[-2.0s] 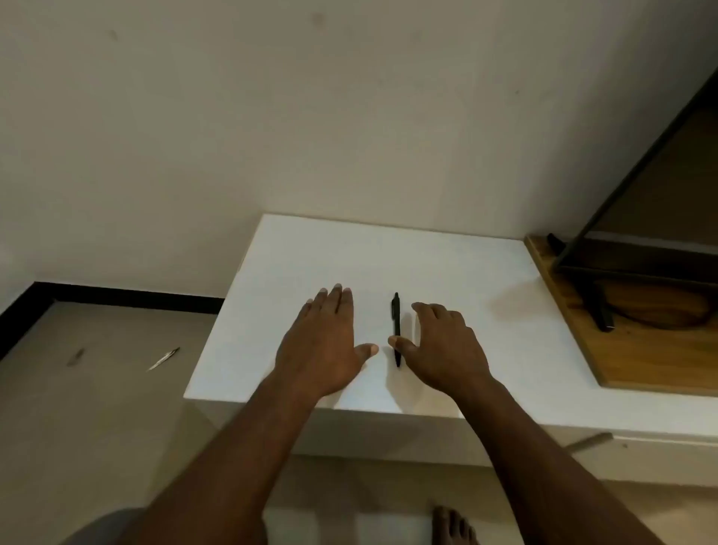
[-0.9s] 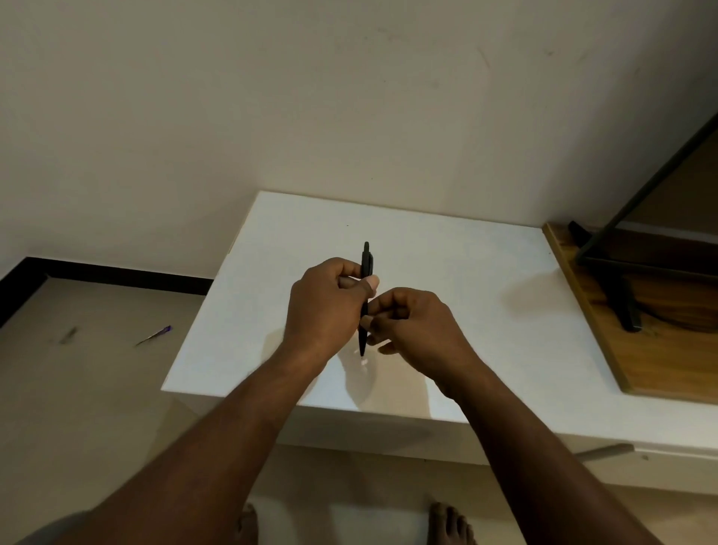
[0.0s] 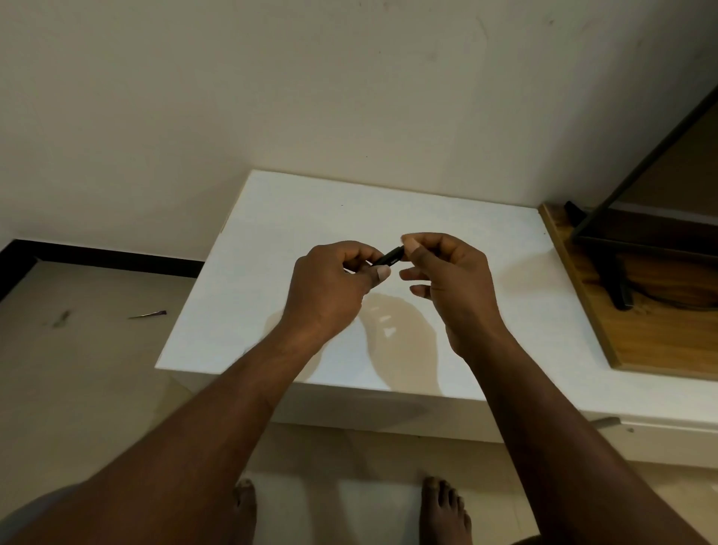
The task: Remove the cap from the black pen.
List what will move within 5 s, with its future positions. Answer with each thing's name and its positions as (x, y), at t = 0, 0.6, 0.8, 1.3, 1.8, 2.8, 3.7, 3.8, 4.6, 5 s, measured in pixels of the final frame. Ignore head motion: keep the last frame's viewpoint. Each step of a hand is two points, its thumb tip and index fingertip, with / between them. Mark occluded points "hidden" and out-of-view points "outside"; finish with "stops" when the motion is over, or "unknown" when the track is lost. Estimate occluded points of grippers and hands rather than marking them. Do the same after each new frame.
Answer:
small black pencil cap: (403, 248) (405, 256) (410, 256) (408, 261) (441, 247) (447, 290) stops
left hand: (384, 262)/(383, 258) (387, 272)/(387, 264) (387, 270)/(386, 264) (387, 273)/(387, 267) (374, 275)/(375, 273) (377, 273)/(376, 268) (388, 276)/(386, 269) (389, 275)/(388, 268) (373, 266)/(373, 263) (376, 270)/(376, 266)
right hand: (411, 240)/(404, 245) (411, 247)/(408, 256) (413, 233)/(406, 256) (411, 243)/(409, 265) (453, 242)/(442, 254) (442, 253)/(454, 253) (410, 249)/(413, 265) (412, 248)/(416, 263) (441, 259)/(439, 263) (443, 289)/(426, 284)

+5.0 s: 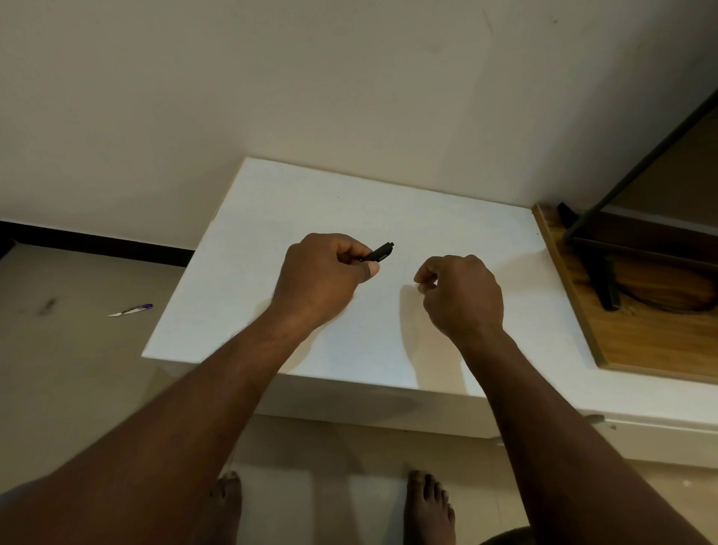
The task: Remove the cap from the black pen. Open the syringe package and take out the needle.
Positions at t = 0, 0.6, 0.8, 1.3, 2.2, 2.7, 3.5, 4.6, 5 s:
black mechanical pencil: (366, 261) (367, 259) (368, 279) (388, 275) (394, 306) stops
translucent green lead case: hidden hidden hidden (334, 289) (340, 279) (381, 270) (386, 263) (378, 246) (362, 240)
small green case cap: hidden hidden hidden (330, 305) (344, 274) (401, 253) hidden hidden hidden
left hand: (372, 262)/(373, 259) (376, 262)/(374, 261) (378, 256)/(370, 260) (343, 239)/(348, 242) (340, 292)/(322, 297) (382, 269)/(373, 270) (378, 268)/(375, 268) (361, 239)/(352, 227) (342, 232)/(340, 230)
right hand: (437, 285)/(421, 280) (452, 253)/(447, 251) (386, 267)/(391, 260) (387, 273)/(391, 276) (403, 258)/(411, 278) (404, 237)/(405, 263) (456, 219)/(448, 220) (408, 248)/(403, 253) (393, 251)/(385, 249)

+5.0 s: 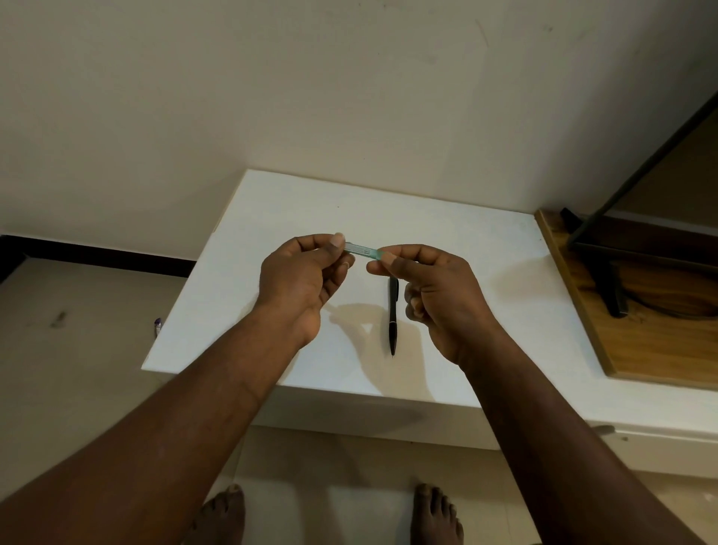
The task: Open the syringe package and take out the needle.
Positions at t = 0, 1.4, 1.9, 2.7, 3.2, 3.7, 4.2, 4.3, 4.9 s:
left hand: (340, 241)/(337, 240) (327, 222)/(321, 212) (321, 226)/(321, 221) (324, 232)/(325, 230) (327, 237)/(324, 238) (328, 238)/(327, 243) (333, 240)/(332, 247) (335, 241)/(334, 249) (337, 248)/(337, 253)
right hand: (390, 260)/(382, 258) (388, 271)/(363, 278) (375, 274)/(362, 279) (378, 273)/(373, 278) (395, 250)/(387, 259) (404, 243)/(404, 245) (407, 239)/(405, 240) (406, 240)/(403, 238) (407, 241)/(402, 235)

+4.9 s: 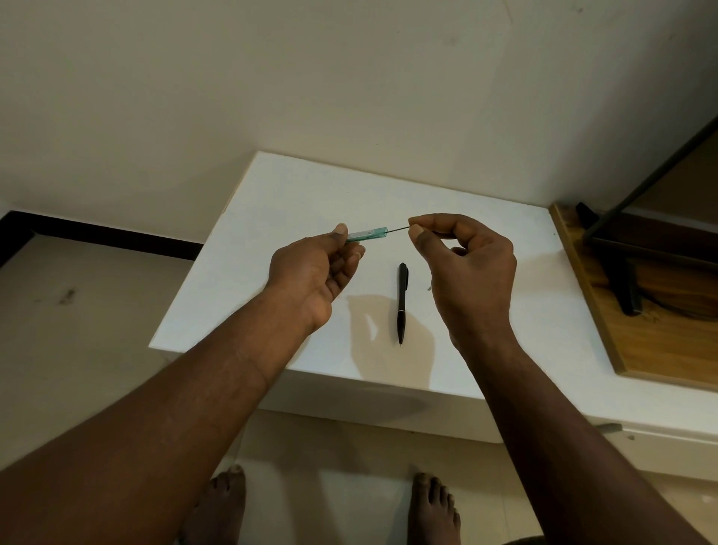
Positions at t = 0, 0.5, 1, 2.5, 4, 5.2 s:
translucent green lead case: (365, 235) (365, 235) (363, 253) (398, 273) (378, 237) (376, 243)
small green case cap: hidden hidden (453, 283) hidden (415, 234) (400, 249)
thin needle-like pencil lead: (398, 229) (402, 227) (461, 233) hidden hidden hidden
left hand: (349, 233)/(349, 238) (349, 237)/(350, 240) (358, 255)/(363, 252) (387, 274)/(389, 279) (360, 228)/(361, 237) (355, 220)/(350, 228)
right hand: (422, 227)/(417, 221) (424, 223)/(421, 222) (467, 257)/(463, 254) (450, 259)/(439, 247) (425, 239)/(415, 240) (413, 243)/(407, 247)

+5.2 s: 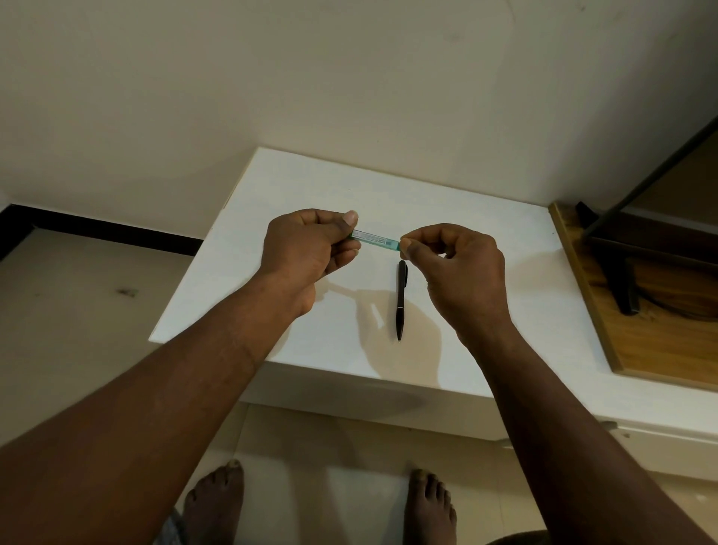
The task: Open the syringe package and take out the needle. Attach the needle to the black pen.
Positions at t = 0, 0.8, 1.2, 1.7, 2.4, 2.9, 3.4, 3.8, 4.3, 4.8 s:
black mechanical pencil: (401, 300) (401, 300) (401, 300) (401, 300) (401, 300) (401, 300) (405, 294) (409, 290) (417, 295) (417, 296)
translucent green lead case: (375, 239) (401, 249) (366, 262) (342, 273) (345, 277) hidden hidden hidden hidden hidden
small green case cap: (399, 246) (419, 243) (379, 255) (346, 260) (349, 264) (349, 263) (349, 263) hidden hidden hidden
left hand: (355, 217)/(350, 224) (380, 252)/(380, 256) (351, 263)/(344, 270) (347, 284)/(318, 283) (348, 291)/(326, 286) (420, 298)/(406, 271) (384, 303)/(380, 281) (413, 299)/(408, 295) (422, 297)/(417, 303) (420, 297)/(416, 305)
right hand: (412, 240)/(406, 244) (429, 234)/(425, 237) (437, 234)/(425, 250) (424, 273)/(412, 251) (435, 253)/(426, 244) (444, 243)/(438, 238) (446, 241)/(441, 236) (453, 234)/(452, 226) (472, 215)/(471, 213) (465, 220)/(465, 219)

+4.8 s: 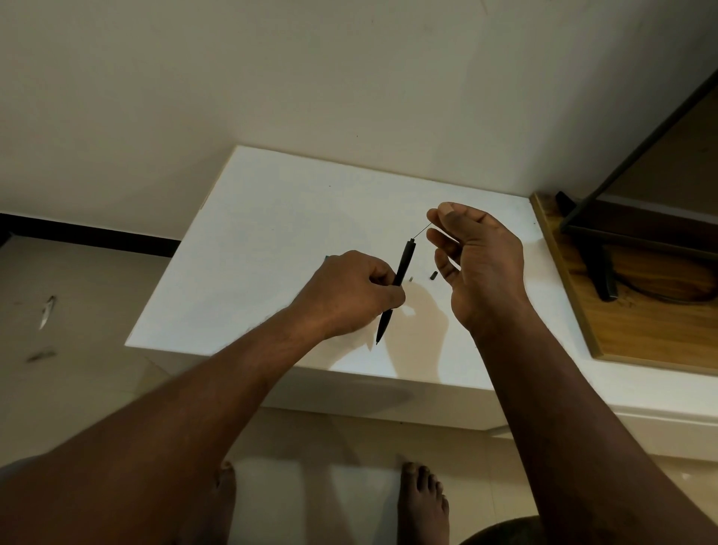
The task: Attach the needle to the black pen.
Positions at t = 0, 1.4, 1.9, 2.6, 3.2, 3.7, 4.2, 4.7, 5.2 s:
black mechanical pencil: (396, 290) (394, 288) (398, 268) (395, 244) (406, 235) (404, 239) (403, 238) (399, 237) (374, 234)
left hand: (400, 291)/(396, 299) (398, 289)/(396, 293) (401, 272)/(394, 262) (392, 249)/(390, 242) (364, 233)/(382, 233) (365, 239)/(382, 235) (365, 238)/(381, 234) (402, 252)/(393, 247) (381, 242)/(375, 244)
right hand: (441, 212)/(441, 211) (431, 214)/(431, 214) (421, 215)/(418, 214) (409, 223)/(409, 200) (416, 208)/(430, 185) (414, 211)/(428, 188) (412, 212)/(423, 190) (406, 214)/(419, 195) (421, 275)/(416, 262)

